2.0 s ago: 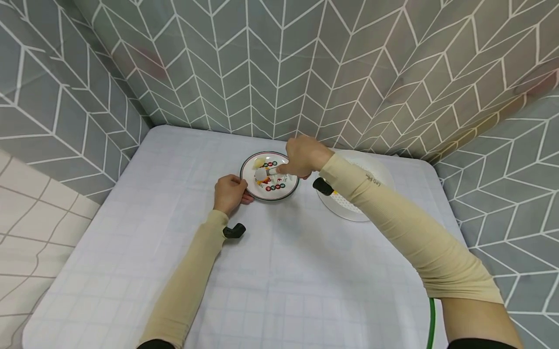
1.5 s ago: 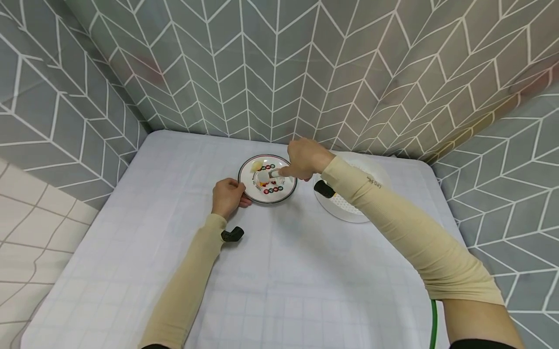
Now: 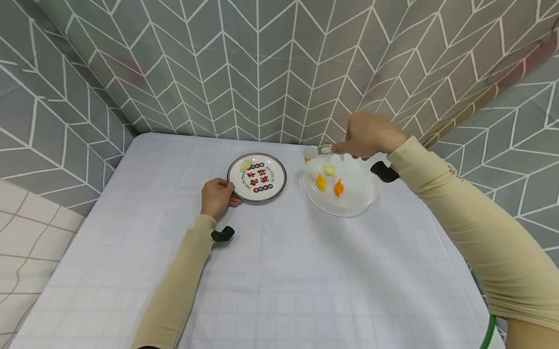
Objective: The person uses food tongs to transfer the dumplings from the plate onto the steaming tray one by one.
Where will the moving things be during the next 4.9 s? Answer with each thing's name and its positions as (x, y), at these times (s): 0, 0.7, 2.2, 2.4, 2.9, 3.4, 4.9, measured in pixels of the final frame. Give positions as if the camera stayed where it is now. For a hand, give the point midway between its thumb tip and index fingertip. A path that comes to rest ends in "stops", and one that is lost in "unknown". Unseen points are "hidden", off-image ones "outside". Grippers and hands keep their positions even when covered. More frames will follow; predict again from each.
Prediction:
metal food tongs with white tips: (329, 149) (359, 158) (367, 172) (369, 169) (368, 161) (332, 151) (256, 155)
orange dumpling: (307, 159) (335, 168) (345, 180) stops
right hand: (342, 154) (372, 164) (380, 176) (383, 174) (384, 166) (346, 158) (265, 155)

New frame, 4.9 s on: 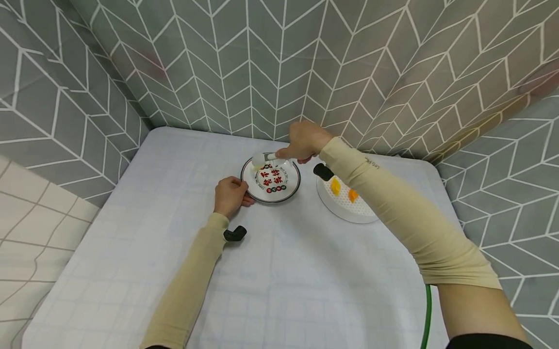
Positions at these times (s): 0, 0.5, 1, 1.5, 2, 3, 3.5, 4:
metal food tongs with white tips: (274, 155) (274, 158) (272, 157) (273, 159) (283, 159) (324, 158) (357, 156) (384, 165)
pale cream dumpling: (259, 166) (259, 166) (258, 166) (258, 169) (268, 168) (302, 170) (332, 168) (353, 175)
right hand: (284, 156) (283, 161) (282, 160) (281, 161) (292, 160) (336, 162) (371, 162) (400, 170)

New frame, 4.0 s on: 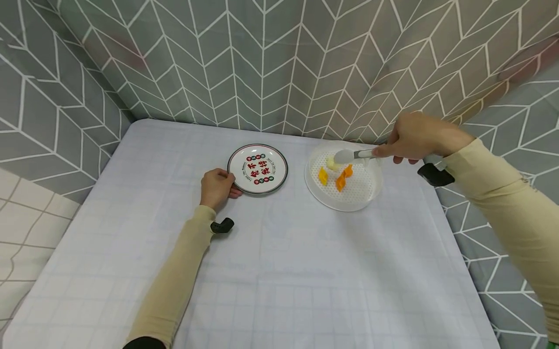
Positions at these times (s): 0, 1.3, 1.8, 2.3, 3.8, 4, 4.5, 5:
metal food tongs with white tips: (368, 153) (381, 182) (379, 181) (380, 177) (316, 153) (294, 162) (279, 183) (275, 186)
pale cream dumpling: (338, 165) (354, 191) stops
right hand: (384, 158) (397, 185) (394, 184) (398, 182) (327, 171) (305, 179) (292, 198) (289, 200)

